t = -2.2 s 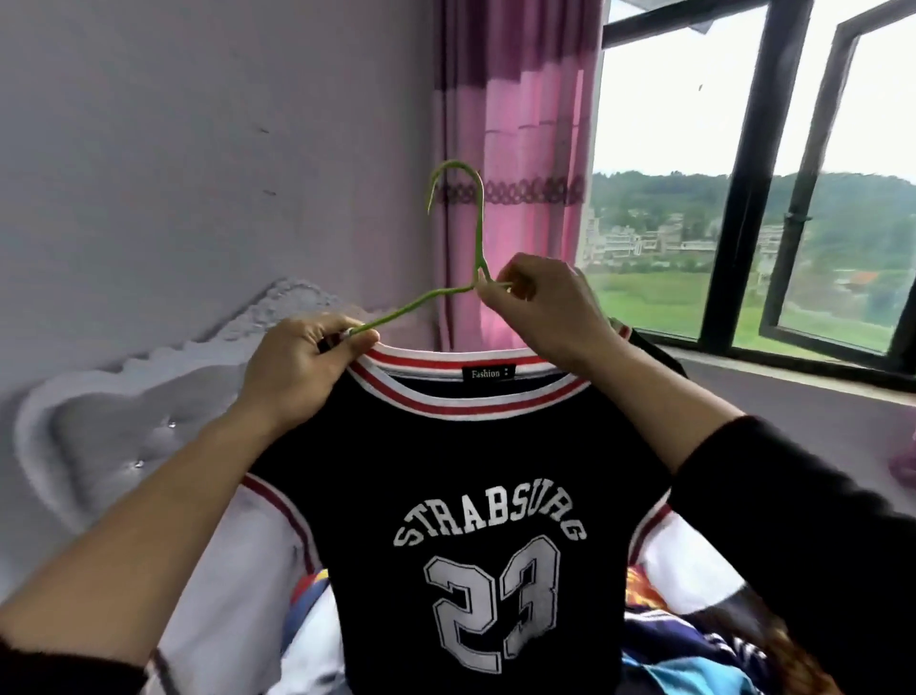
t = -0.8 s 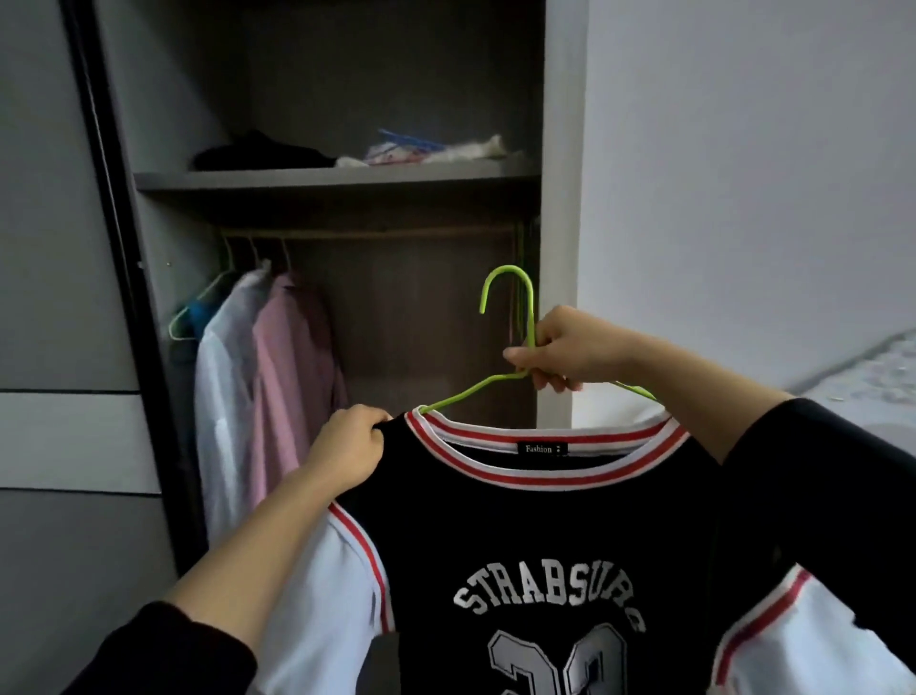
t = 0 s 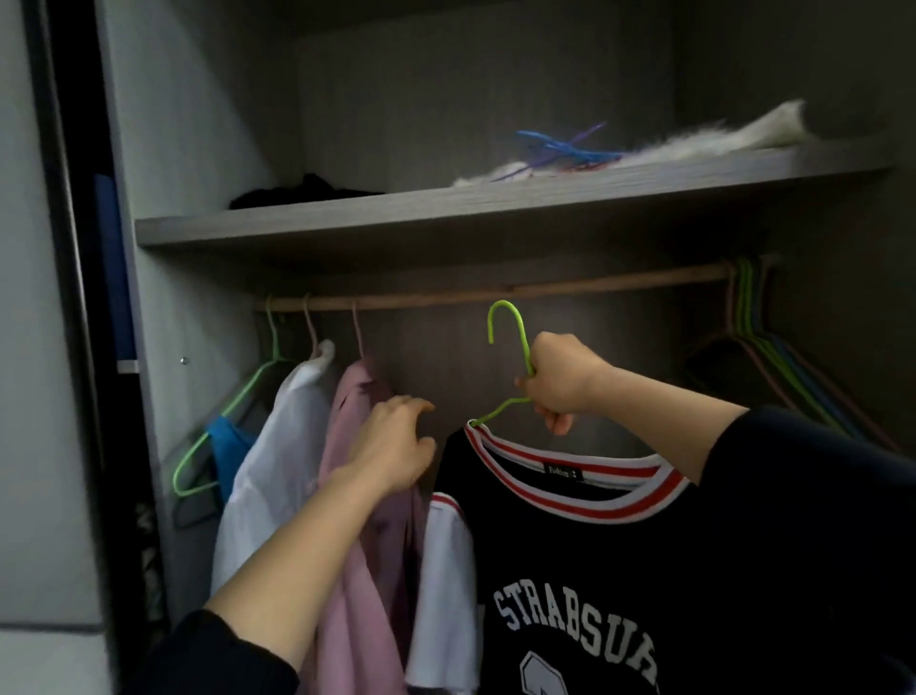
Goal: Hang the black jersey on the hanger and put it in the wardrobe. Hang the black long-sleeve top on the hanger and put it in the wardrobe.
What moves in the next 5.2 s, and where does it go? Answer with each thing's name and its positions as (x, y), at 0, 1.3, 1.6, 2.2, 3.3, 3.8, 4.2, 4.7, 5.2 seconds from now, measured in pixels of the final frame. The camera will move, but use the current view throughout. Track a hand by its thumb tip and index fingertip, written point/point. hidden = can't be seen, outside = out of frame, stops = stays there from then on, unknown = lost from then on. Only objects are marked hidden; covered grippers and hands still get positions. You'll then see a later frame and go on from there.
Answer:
black number 23 jersey: (572, 602) (428, 497) (428, 497) (428, 497) (428, 497) hidden hidden hidden hidden
green hanger: (527, 390) (416, 344) (416, 344) (416, 344) (416, 344) hidden hidden hidden hidden
pink hanger: (731, 335) (731, 335) (731, 335) (731, 331) (694, 308) (825, 421) hidden hidden hidden
left hand: (425, 439)/(427, 403) (396, 322)/(385, 278) (507, 294)/(501, 258) (587, 309)/(582, 278) (596, 301)/(586, 271) (700, 367)/(690, 333) outside unknown
right hand: (521, 376)/(536, 406) (437, 347)/(434, 334) (539, 336)/(539, 318) (729, 354)/(738, 327) (667, 297)/(674, 312) (776, 418)/(787, 444) unknown

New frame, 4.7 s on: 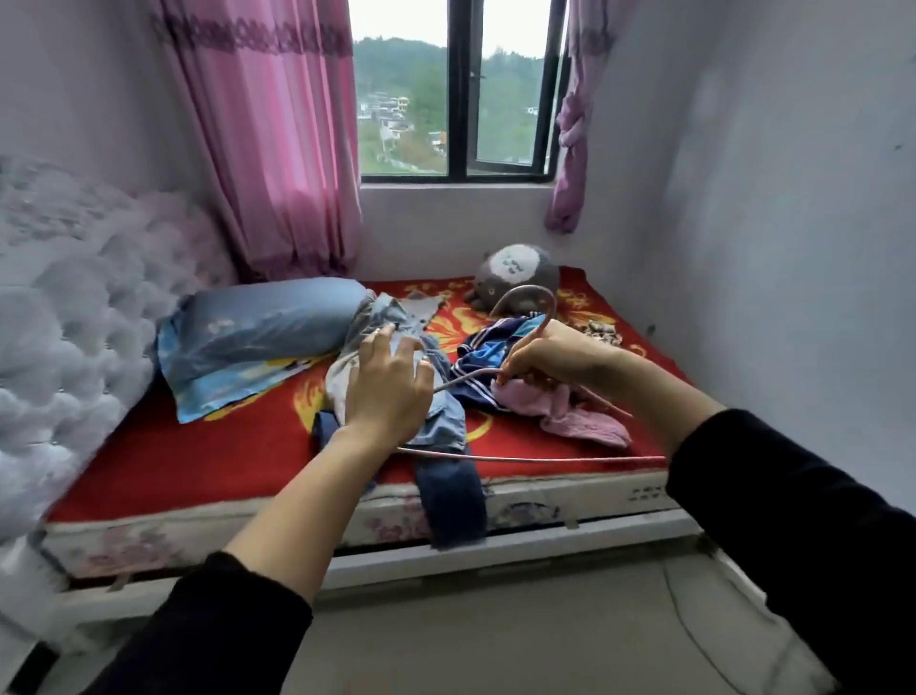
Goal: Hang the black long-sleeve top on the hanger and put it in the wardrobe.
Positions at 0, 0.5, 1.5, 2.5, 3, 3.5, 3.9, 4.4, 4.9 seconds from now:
pink hanger: (527, 365) (598, 353) (598, 315) (564, 318) (558, 271) (602, 170) (627, 132) (604, 202) (600, 224)
black and teal long-sleeve top: (527, 332) (527, 332) (527, 332) (541, 321) (547, 297) (563, 235) (567, 216) (570, 277) (567, 290)
left hand: (421, 356)/(413, 343) (530, 350)/(523, 352) (533, 351)/(523, 352) (533, 309)/(543, 307) (526, 281)/(522, 279) (535, 182)/(533, 187) (542, 137)/(540, 142) (521, 247)/(518, 251) (538, 229)/(540, 232)
right hand: (499, 378)/(515, 378) (601, 360)/(597, 367) (602, 316)/(592, 319) (544, 329)/(548, 323) (556, 280)/(555, 283) (594, 181)/(597, 182) (614, 146)/(624, 142) (597, 213)/(599, 219) (591, 222)/(595, 228)

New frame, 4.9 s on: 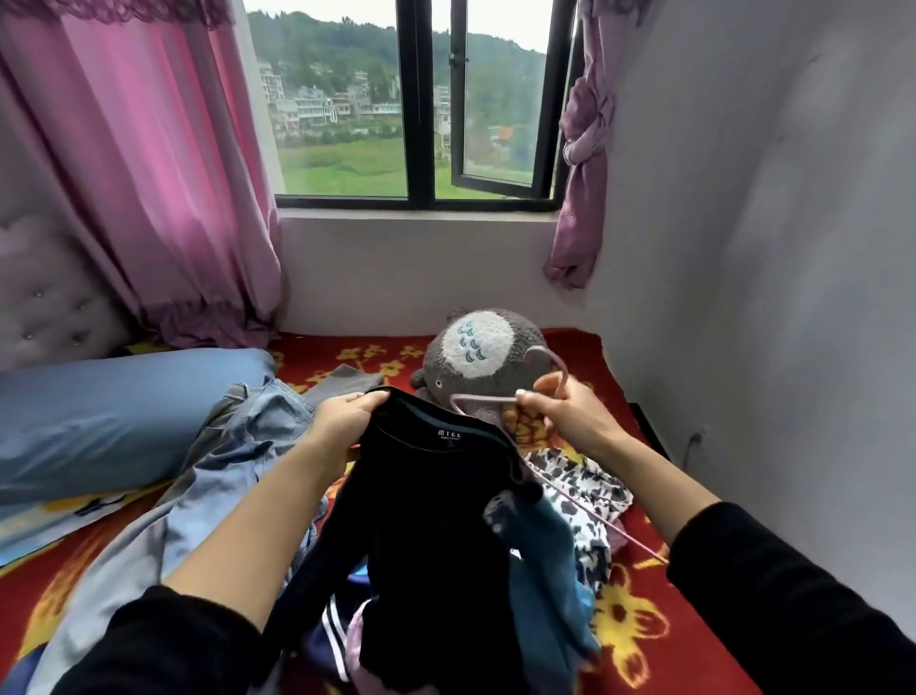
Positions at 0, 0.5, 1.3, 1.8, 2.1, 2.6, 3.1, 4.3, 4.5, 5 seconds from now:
pink hanger: (537, 398) (564, 334) (534, 415) (514, 387) (471, 321) (406, 208) (66, 103) hidden hidden hidden
black and teal long-sleeve top: (444, 552) (424, 570) (438, 554) (448, 529) (446, 513) (380, 473) (189, 572) hidden hidden hidden
left hand: (388, 394)/(393, 403) (409, 409)/(415, 424) (329, 401)/(337, 402) (335, 378)/(335, 395) (353, 357)/(361, 357) (221, 295)/(229, 311) outside unknown
right hand: (512, 394)/(528, 401) (553, 298)/(547, 323) (516, 405)/(524, 441) (508, 380)/(534, 398) (448, 315)/(467, 338) (378, 219)/(404, 236) outside/(84, 142) unknown

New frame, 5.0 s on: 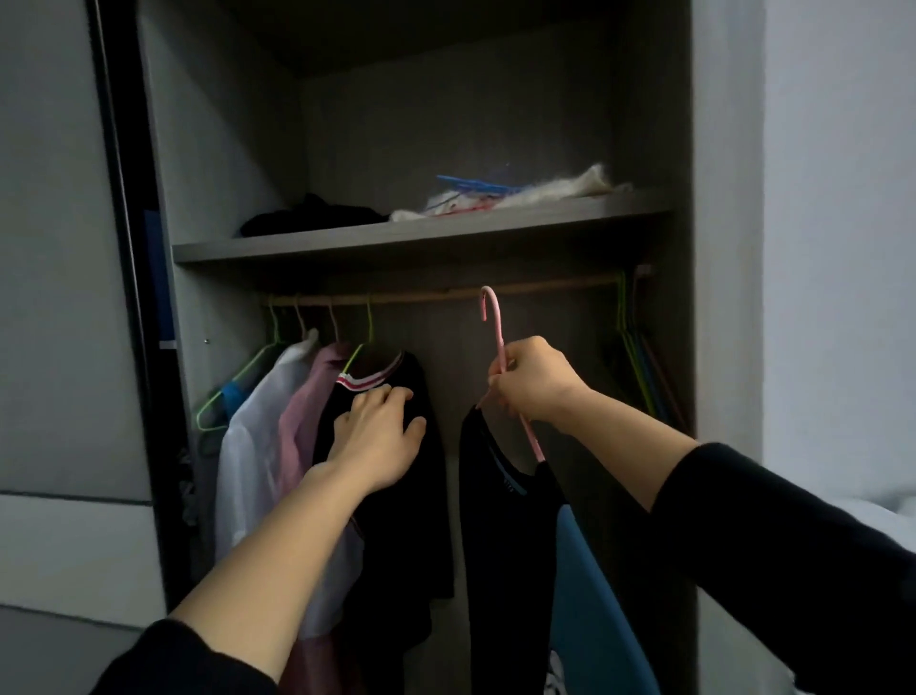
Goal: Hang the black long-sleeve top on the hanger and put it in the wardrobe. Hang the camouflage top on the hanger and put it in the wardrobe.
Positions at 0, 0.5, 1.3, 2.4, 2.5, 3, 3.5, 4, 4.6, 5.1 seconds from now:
pink hanger: (502, 375) (429, 326) (400, 333) (406, 343) (406, 343) (406, 343) (406, 343) hidden hidden hidden
black and teal long-sleeve top: (530, 573) (425, 436) (404, 426) (408, 368) (408, 368) (408, 368) (408, 368) hidden hidden hidden
green hanger: (621, 332) (621, 332) (621, 332) (621, 332) (620, 313) (590, 311) (560, 328) (620, 380) hidden hidden
left hand: (423, 411)/(409, 383) (379, 342)/(371, 311) (378, 333)/(371, 287) (500, 312)/(503, 284) (500, 311)/(502, 285) (501, 306)/(503, 281) (506, 304)/(502, 280) (565, 332)/(564, 301) outside unknown
right hand: (495, 371)/(491, 373) (430, 330)/(423, 323) (399, 337)/(397, 333) (588, 330)/(592, 303) (610, 331)/(613, 306) (587, 322)/(592, 318) (543, 325)/(551, 336) (593, 379)/(604, 400) unknown

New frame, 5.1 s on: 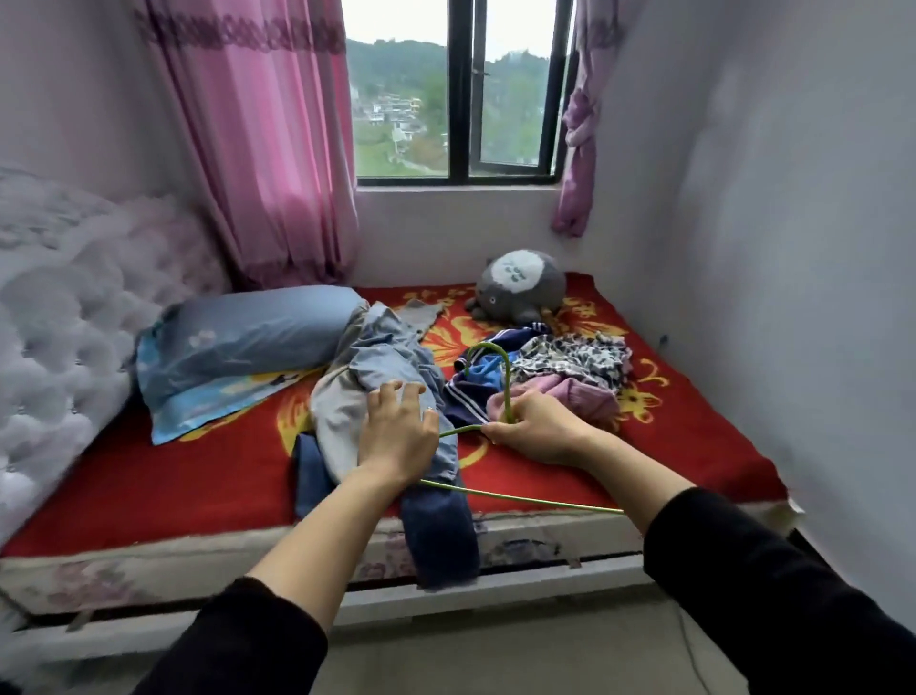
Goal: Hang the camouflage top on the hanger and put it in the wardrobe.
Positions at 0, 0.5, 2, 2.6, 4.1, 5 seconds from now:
green hanger: (507, 421) (584, 377) (594, 380) (587, 345) (574, 187) (623, 169)
camouflage top: (572, 358) (572, 358) (572, 358) (571, 335) (542, 282) (548, 263)
left hand: (427, 404)/(418, 386) (509, 365)/(504, 362) (557, 373)/(562, 366) (539, 343)/(545, 342) (517, 222)/(509, 233) (529, 162)/(523, 170)
right hand: (478, 425)/(505, 446) (572, 376)/(580, 393) (594, 383)/(588, 375) (576, 349)/(585, 358) (564, 194)/(574, 194) (617, 168)/(613, 174)

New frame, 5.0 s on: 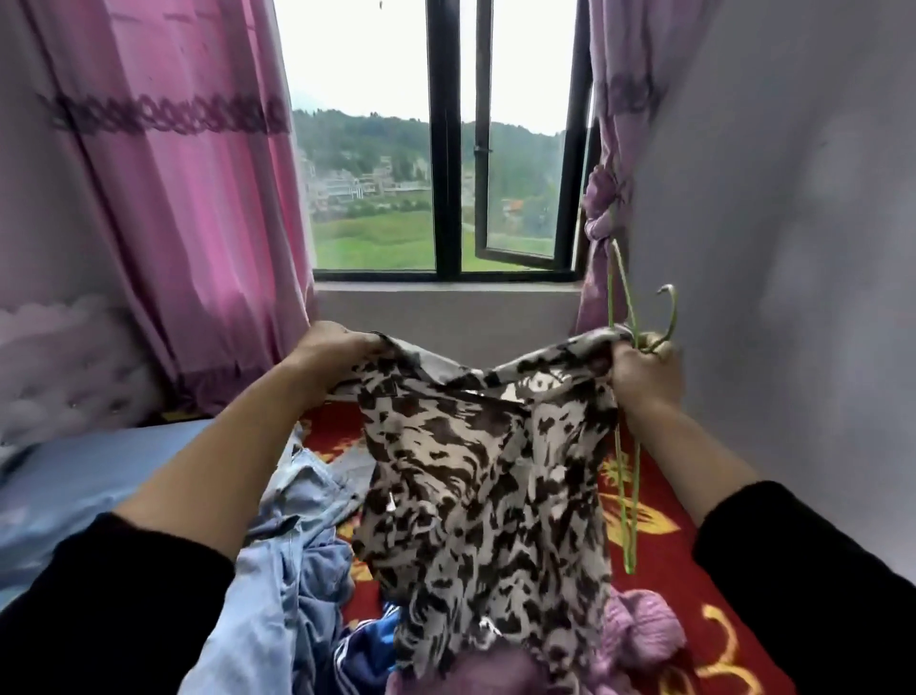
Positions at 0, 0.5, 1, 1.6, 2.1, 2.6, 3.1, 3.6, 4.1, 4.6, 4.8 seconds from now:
green hanger: (635, 344) (644, 433) (555, 486) (531, 478) (511, 482) (523, 495) (480, 463) (456, 435) (450, 434) (437, 342) (426, 276)
camouflage top: (487, 502) (429, 599) (453, 600) (470, 621) (452, 622) (457, 614) (471, 606) (464, 584) (457, 589) (462, 526) (445, 482)
left hand: (398, 343)/(386, 359) (434, 404)/(425, 419) (482, 403)/(474, 430) (457, 429)/(466, 427) (463, 468)/(462, 465) (465, 457)/(475, 465) (422, 451)/(433, 447) (396, 426)/(398, 413) (389, 433)/(391, 419) (390, 354)/(389, 345) (377, 312)/(368, 297)
right hand: (620, 342)/(614, 352) (598, 411)/(599, 450) (519, 478)/(530, 514) (511, 478)/(518, 498) (507, 487)/(502, 494) (477, 519)/(489, 535) (568, 519)/(578, 522) (626, 527)/(618, 524) (527, 543)/(523, 536) (445, 349)/(446, 335) (393, 265)/(421, 307)

